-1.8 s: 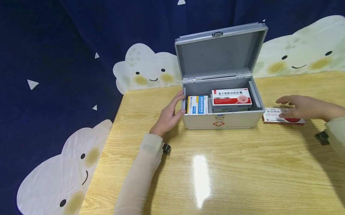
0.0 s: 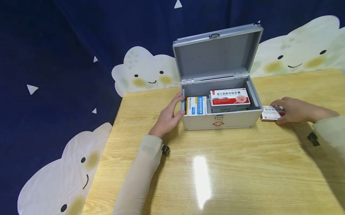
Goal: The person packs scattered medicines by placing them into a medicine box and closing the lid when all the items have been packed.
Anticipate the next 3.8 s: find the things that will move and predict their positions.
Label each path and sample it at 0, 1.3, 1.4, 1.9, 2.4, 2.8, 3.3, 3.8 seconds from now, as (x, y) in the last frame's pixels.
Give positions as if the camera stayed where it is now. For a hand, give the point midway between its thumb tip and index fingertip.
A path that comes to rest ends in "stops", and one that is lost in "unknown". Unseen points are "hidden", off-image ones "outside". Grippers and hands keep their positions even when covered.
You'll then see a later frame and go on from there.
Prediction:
white medicine carton with crimson arcs: (280, 113) (291, 91) (291, 90) (288, 85) (284, 83) (283, 81) (278, 80) (269, 78)
right hand: (275, 114) (288, 92) (288, 91) (284, 87) (283, 83) (281, 82) (276, 81) (267, 80)

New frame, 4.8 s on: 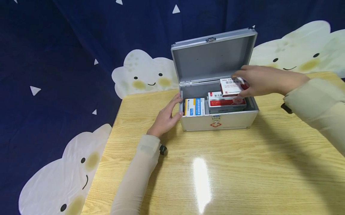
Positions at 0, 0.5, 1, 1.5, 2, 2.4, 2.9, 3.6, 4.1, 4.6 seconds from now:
white medicine carton with crimson arcs: (237, 87) (228, 90) (227, 91) (226, 91) (226, 92) (226, 96) stops
left hand: (184, 105) (184, 105) (184, 105) (184, 105) (184, 105) (184, 105) (184, 105) (185, 106) (176, 107) (173, 100)
right hand: (236, 87) (227, 91) (225, 91) (223, 92) (223, 93) (226, 92) (227, 91) (242, 88) (259, 93) (267, 88)

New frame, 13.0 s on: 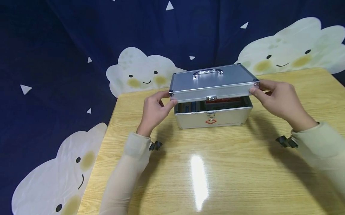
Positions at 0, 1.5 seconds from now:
silver first-aid case lid: (213, 81) (211, 88)
left hand: (176, 97) (178, 106)
right hand: (253, 87) (251, 99)

